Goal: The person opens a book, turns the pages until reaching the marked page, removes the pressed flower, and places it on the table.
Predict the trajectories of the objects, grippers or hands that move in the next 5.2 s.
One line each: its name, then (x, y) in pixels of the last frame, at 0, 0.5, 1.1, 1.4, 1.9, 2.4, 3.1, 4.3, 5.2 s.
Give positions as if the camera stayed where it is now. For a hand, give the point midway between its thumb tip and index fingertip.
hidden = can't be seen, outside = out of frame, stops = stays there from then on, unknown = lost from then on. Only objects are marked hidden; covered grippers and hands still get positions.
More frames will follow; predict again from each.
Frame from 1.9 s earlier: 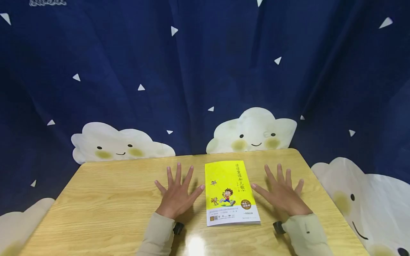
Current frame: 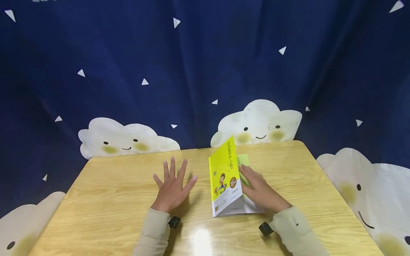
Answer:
yellow children's book: (231, 182) (217, 183) (212, 184) (211, 185) (213, 184) (213, 185) (213, 185) (218, 182) (218, 181)
left hand: (193, 169) (178, 170) (182, 172) (196, 188) (200, 192) (199, 195) (199, 195) (204, 192) (204, 192)
right hand: (238, 173) (207, 187) (200, 195) (199, 197) (200, 195) (216, 182) (238, 172) unknown

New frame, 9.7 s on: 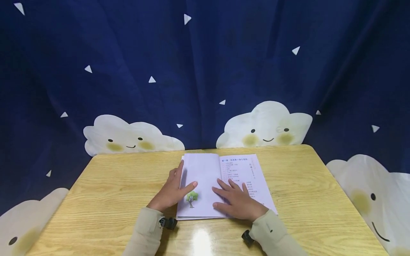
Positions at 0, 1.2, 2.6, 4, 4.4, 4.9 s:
right hand: (214, 196) (215, 196) (245, 172) (245, 173) unknown

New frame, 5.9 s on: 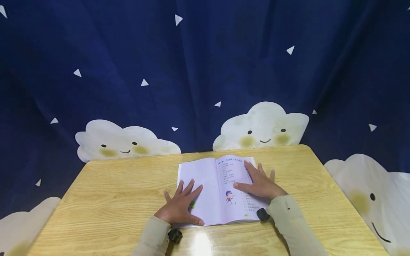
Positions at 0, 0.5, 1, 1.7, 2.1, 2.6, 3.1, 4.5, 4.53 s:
right hand: (242, 172) (239, 169) (244, 158) (252, 154) (247, 154) (228, 176) (221, 183) (211, 193) (211, 193)

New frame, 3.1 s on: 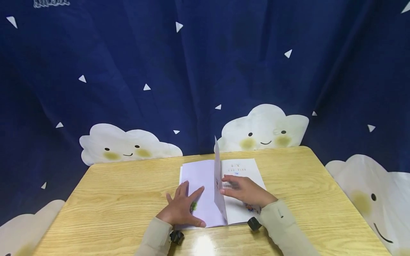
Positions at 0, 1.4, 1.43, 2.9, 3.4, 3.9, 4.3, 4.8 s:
left hand: (206, 204) (191, 177) (192, 178) unknown
right hand: (222, 184) (212, 195) (212, 195) (221, 185) (240, 178) (242, 183) stops

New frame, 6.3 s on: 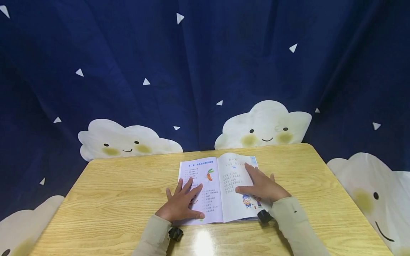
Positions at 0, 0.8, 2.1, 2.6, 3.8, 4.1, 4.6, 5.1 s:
right hand: (242, 175) (248, 162) (256, 158) (230, 178) (211, 190) (210, 191) unknown

